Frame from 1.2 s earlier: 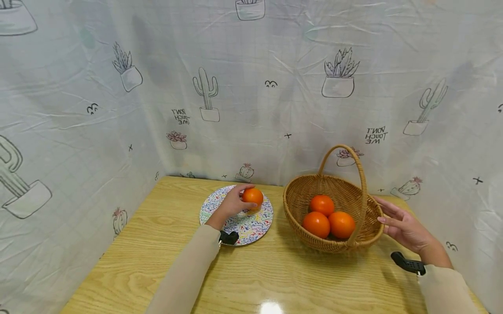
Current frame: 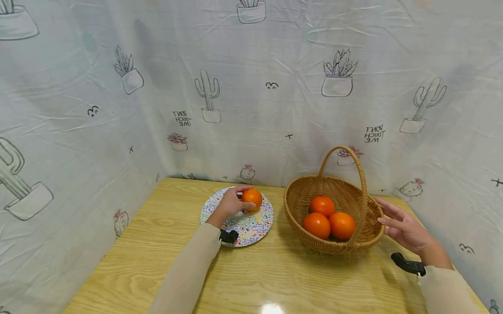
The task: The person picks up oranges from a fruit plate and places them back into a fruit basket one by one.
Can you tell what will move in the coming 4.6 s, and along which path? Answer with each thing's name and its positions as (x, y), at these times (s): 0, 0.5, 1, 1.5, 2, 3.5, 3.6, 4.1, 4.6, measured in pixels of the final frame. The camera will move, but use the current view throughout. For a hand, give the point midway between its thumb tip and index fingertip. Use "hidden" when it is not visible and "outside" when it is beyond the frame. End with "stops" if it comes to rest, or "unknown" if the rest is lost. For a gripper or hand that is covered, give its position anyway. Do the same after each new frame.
orange: (251, 200) (251, 200) (252, 201) (251, 200) (254, 199) (281, 187) (283, 185) (296, 183) (318, 179)
left hand: (251, 197) (252, 198) (252, 198) (252, 197) (253, 197) (280, 182) (283, 181) (298, 178) (319, 176)

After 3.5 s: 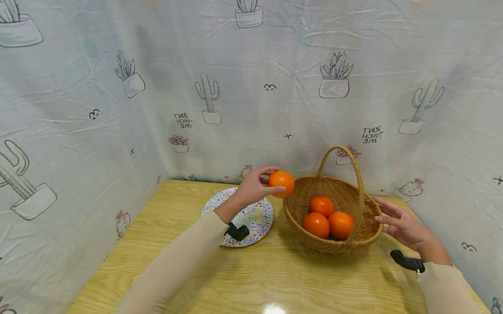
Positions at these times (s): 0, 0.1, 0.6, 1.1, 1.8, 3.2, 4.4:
orange: (281, 184) (283, 183) (296, 180) (317, 176) (328, 180) (343, 206) (343, 206)
left hand: (281, 179) (284, 178) (297, 175) (318, 173) (329, 177) (328, 183) (277, 175)
right hand: (374, 208) (375, 208) (374, 210) (375, 207) (373, 203) (373, 205) (379, 193)

